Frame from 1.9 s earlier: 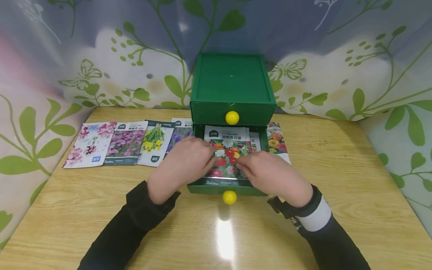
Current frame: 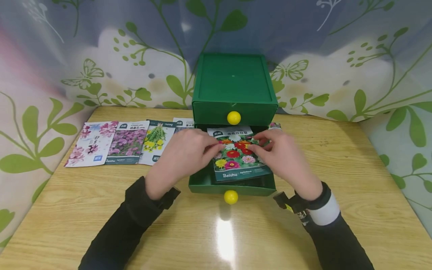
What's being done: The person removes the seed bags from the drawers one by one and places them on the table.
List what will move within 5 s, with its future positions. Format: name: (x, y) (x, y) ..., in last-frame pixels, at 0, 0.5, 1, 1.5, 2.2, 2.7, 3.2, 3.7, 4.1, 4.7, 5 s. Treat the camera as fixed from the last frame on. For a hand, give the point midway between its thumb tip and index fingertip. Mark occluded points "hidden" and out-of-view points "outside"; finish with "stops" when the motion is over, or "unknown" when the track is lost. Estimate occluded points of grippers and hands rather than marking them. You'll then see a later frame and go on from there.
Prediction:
zinnia seed packet with multicolored flowers: (238, 154) (258, 163) (290, 167) (306, 129) (314, 131) (309, 143) (306, 148) stops
pyrethrum seed packet with small pink flowers: (215, 133) (215, 133) (215, 133) (215, 133) (215, 133) (215, 133) (215, 133) (215, 133) (235, 156) stops
left hand: (221, 149) (232, 164) (229, 159) (229, 161) (229, 162) (229, 162) (228, 162) (229, 162) (224, 161) (211, 164) (211, 167)
right hand: (251, 144) (267, 145) (293, 145) (322, 120) (326, 126) (318, 137) (317, 139) (313, 123) (283, 131) (251, 159) (252, 160)

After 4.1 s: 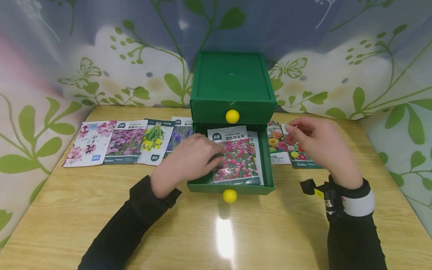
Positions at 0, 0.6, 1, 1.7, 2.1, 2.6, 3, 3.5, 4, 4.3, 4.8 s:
pyrethrum seed packet with small pink flowers: (234, 155) (231, 155) (231, 155) (232, 154) (237, 153) (240, 152) (257, 160) (286, 161) (316, 132) (330, 113) (337, 128)
left hand: (223, 160) (210, 163) (209, 166) (214, 158) (221, 145) (220, 142) (232, 154) (236, 160) (232, 160) stops
right hand: (282, 129) (249, 158) (251, 159) (243, 152) (248, 149) (253, 146) (266, 148) (293, 140) (330, 119) (348, 109) (352, 125)

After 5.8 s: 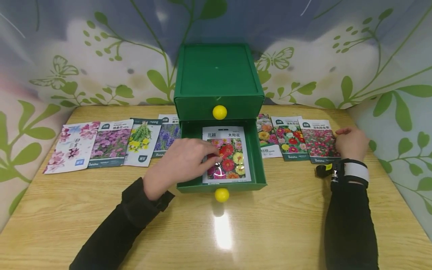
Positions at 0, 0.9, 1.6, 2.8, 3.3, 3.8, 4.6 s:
white portulaca seed packet with red and yellow flowers: (226, 154) (226, 154) (217, 154) (222, 153) (223, 154) (217, 155) (215, 153)
left hand: (220, 158) (215, 154) (209, 157) (204, 156) (202, 160) (212, 156) (206, 158)
right hand: (333, 135) (252, 133) (237, 157) (235, 151) (236, 152) (232, 152) (229, 148)

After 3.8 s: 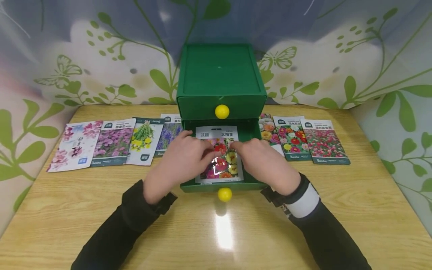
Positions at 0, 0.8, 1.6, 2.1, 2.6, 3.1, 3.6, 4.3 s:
white portulaca seed packet with red and yellow flowers: (219, 154) (217, 152) (237, 153) (253, 166) (301, 123) (352, 107) (364, 126) (357, 141)
left hand: (214, 155) (208, 158) (213, 145) (223, 155) (232, 162) (224, 158) stops
right hand: (234, 152) (231, 147) (250, 139) (265, 147) (319, 109) (372, 98) (379, 122) (361, 136)

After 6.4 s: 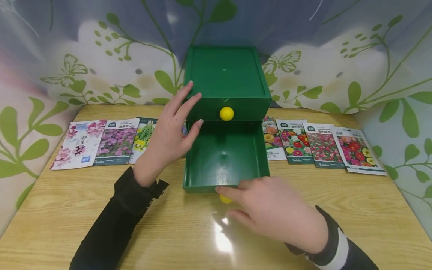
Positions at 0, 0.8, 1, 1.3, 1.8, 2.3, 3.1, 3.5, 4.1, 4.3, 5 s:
green drawer with yellow knob: (226, 164) (227, 164) (226, 163) (226, 159) (225, 150) (226, 143) (225, 135) (226, 131) stops
right hand: (223, 199) (230, 197) (229, 195) (223, 188) (221, 173) (221, 161) (221, 145) (220, 143) (221, 153) (220, 154) (219, 168)

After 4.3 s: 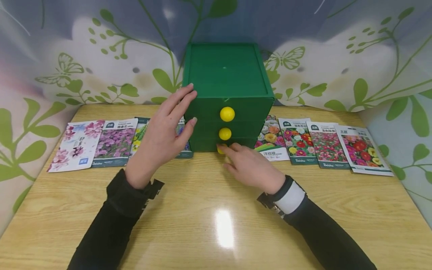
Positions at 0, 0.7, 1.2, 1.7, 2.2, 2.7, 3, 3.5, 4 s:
green drawer with yellow knob: (222, 146) (222, 154) (223, 163) (223, 171) (223, 174) stops
right hand: (221, 155) (220, 170) (220, 190) (224, 201) (223, 208) (233, 195) (240, 171) (235, 171) (232, 170)

